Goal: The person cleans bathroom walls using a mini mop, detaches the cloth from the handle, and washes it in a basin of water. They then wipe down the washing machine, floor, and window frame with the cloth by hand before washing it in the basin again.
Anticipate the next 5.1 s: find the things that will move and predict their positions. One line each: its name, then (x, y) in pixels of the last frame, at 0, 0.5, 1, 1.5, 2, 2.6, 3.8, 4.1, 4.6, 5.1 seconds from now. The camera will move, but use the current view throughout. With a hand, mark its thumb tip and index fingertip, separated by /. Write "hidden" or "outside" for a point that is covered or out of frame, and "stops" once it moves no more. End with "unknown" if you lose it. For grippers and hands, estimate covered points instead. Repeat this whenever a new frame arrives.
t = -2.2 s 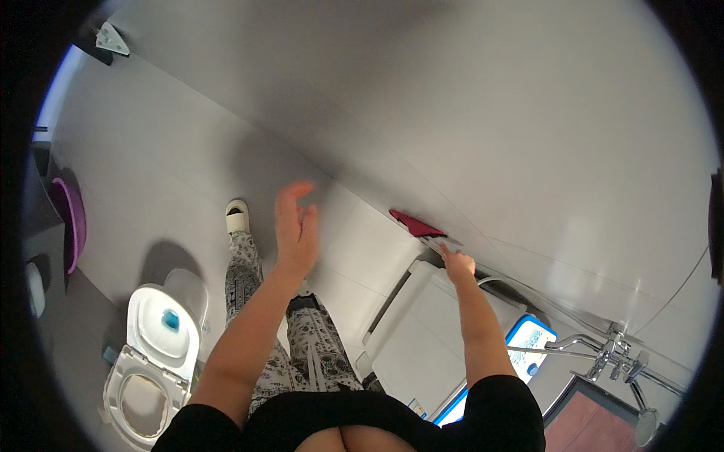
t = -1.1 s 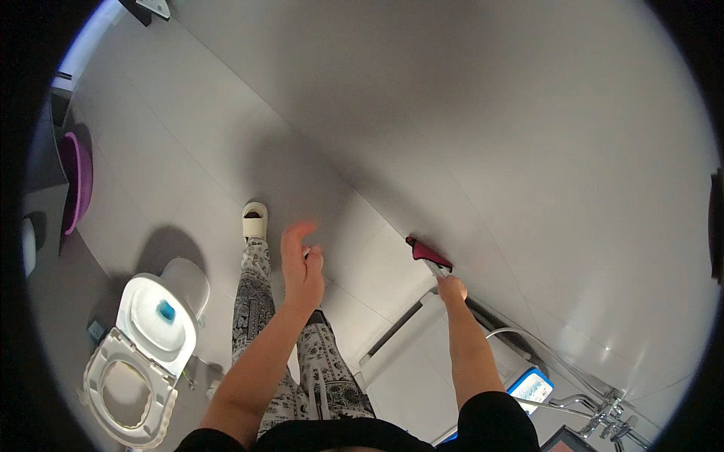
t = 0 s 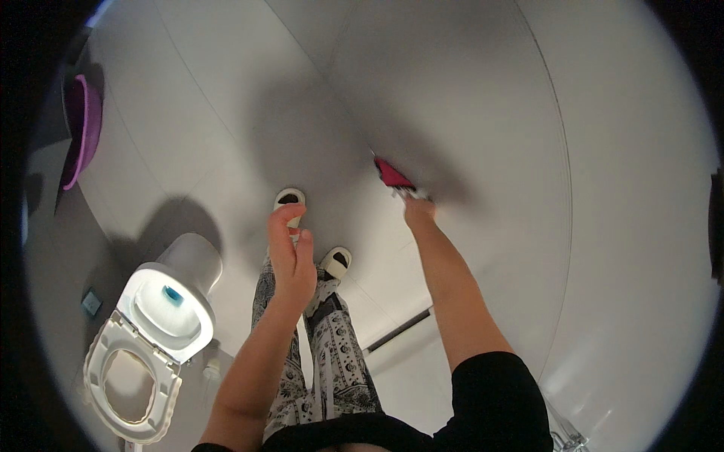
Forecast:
pink and dark gray cleaning cloth: (393, 174) (442, 262) (346, 73) (411, 205) (474, 303) (536, 364) hidden hidden hidden hidden
white squeegee-style mini mop handle: (406, 192) (448, 275) (352, 92) (420, 223) (470, 330) (495, 391) hidden hidden hidden hidden
left hand: (299, 234)/(299, 209) (328, 247)/(329, 225) (295, 244)/(293, 217) (297, 254)/(298, 226) (403, 378)/(418, 360) (511, 442)/(532, 427) unknown
right hand: (407, 201)/(411, 201) (450, 283)/(451, 283) (368, 115)/(372, 107) (425, 236)/(426, 231) (471, 344)/(472, 344) (473, 404)/(479, 404) unknown

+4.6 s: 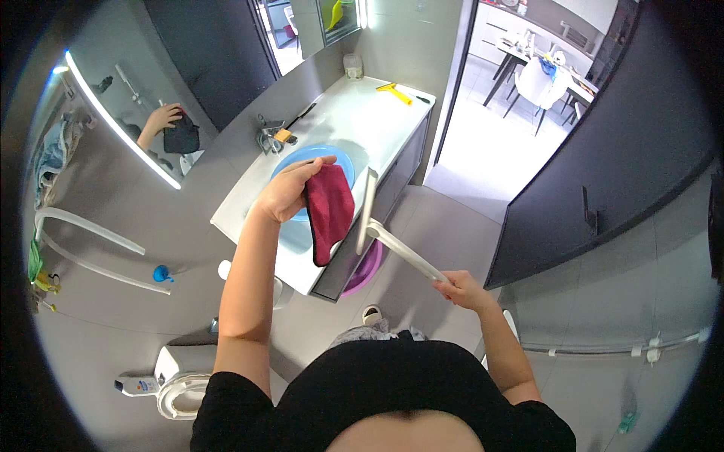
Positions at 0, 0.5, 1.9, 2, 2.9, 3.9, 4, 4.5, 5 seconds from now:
pink and dark gray cleaning cloth: (328, 209) (310, 175) outside outside hidden hidden hidden hidden hidden
white squeegee-style mini mop handle: (403, 250) (381, 213) outside outside hidden hidden hidden hidden hidden
left hand: (319, 157)/(335, 158) (299, 141)/(312, 145) unknown
right hand: (435, 284)/(438, 291) (419, 227)/(417, 225) outside outside unknown

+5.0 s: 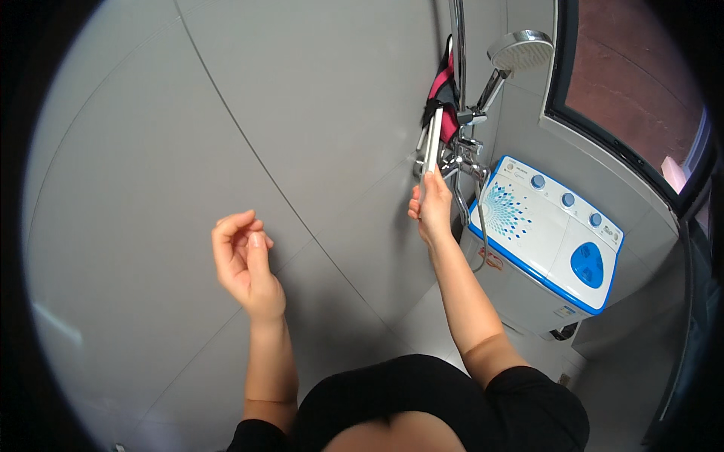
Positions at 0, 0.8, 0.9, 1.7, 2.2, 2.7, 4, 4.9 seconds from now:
pink and dark gray cleaning cloth: (443, 96) (375, 30) (409, 6) outside outside outside (251, 0) hidden
white squeegee-style mini mop handle: (432, 141) (387, 104) (408, 63) (250, 75) (353, 70) (380, 60) (330, 61) outside
left hand: (252, 231)/(248, 212) (265, 218)/(263, 198) (266, 214)/(266, 194) (189, 113)/(183, 85) (200, 43)/(202, 26) (203, 36)/(206, 39) (202, 60)/(200, 47) (201, 4)/outside
right hand: (427, 175)/(429, 161) (393, 149)/(395, 127) (402, 119)/(404, 100) (289, 128)/(287, 80) (415, 91)/(353, 82) (431, 106)/(384, 91) (369, 126)/(351, 111) outside

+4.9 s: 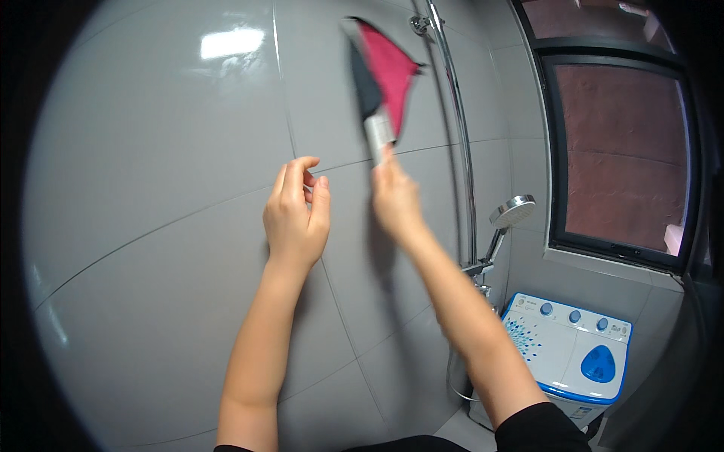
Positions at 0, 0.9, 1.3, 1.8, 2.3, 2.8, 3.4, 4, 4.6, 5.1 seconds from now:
pink and dark gray cleaning cloth: (382, 77) outside outside outside outside outside (413, 91) (425, 292) (462, 341) (513, 223)
white squeegee-style mini mop handle: (379, 132) (340, 12) outside outside outside outside (406, 94) (401, 356) (448, 405) (510, 281)
left hand: (325, 182)/(319, 167) (261, 90)/(263, 85) (291, 69)/(297, 61) (323, 67)/(327, 62) (311, 70)/(315, 69) (314, 76)/(319, 70) (357, 120)/(354, 93) (417, 305)/(412, 280) (478, 324)/(468, 297) (524, 297)/(519, 269)
right hand: (378, 171)/(387, 149) (348, 34)/(348, 35) (370, 8)/(367, 9) outside outside outside/(402, 3) (408, 114)/(409, 106) (399, 375)/(403, 356) (444, 425)/(446, 403) (511, 299)/(510, 282)

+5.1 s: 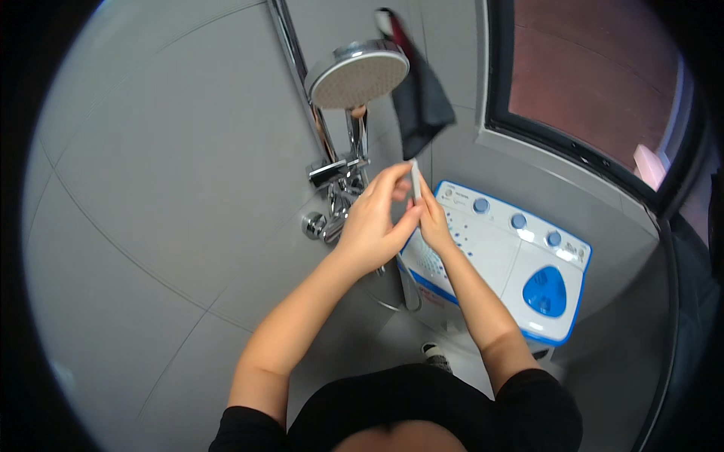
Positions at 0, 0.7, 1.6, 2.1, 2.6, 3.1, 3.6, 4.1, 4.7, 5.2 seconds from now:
pink and dark gray cleaning cloth: (417, 90) (312, 151) (282, 96) outside outside outside outside outside outside outside
white squeegee-style mini mop handle: (415, 173) (357, 175) (311, 122) (412, 24) (275, 24) outside outside outside outside outside
left hand: (417, 213)/(407, 166) (293, 127)/(275, 117) (265, 90)/(247, 77) (261, 25)/(244, 10) outside (241, 1)/outside outside outside outside unknown
right hand: (417, 199)/(417, 174) (375, 187)/(368, 168) (353, 147)/(347, 121) (411, 46)/(407, 42) (302, 39)/(298, 16) (412, 20)/(408, 18) outside outside outside outside

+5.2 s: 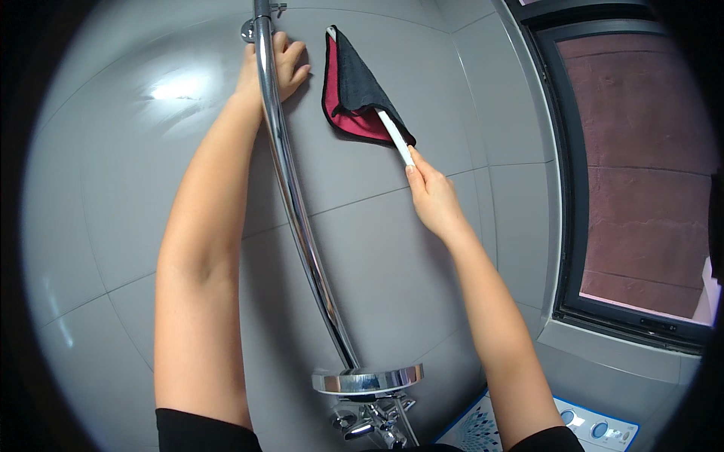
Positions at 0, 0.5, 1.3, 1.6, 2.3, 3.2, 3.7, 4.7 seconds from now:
pink and dark gray cleaning cloth: (358, 95) (358, 95) (359, 95) (362, 95) (393, 23) (350, 149) (354, 155) outside
white squeegee-style mini mop handle: (395, 136) (394, 136) (391, 138) (388, 142) (418, 50) (403, 200) (403, 220) outside
left hand: (304, 67)/(302, 43) (304, 63)/(299, 42) (304, 64)/(301, 41) (296, 63)/(298, 37) (287, 86)/(271, 45) (312, 99)/(339, 74) (313, 107)/(320, 78) (297, 111)/(298, 104)
right hand: (411, 168)/(411, 149) (409, 169)/(410, 150) (405, 175)/(408, 154) (402, 184)/(408, 158) (422, 68)/(420, 75) (422, 230)/(413, 210) (426, 270)/(428, 244) (393, 3)/(394, 0)

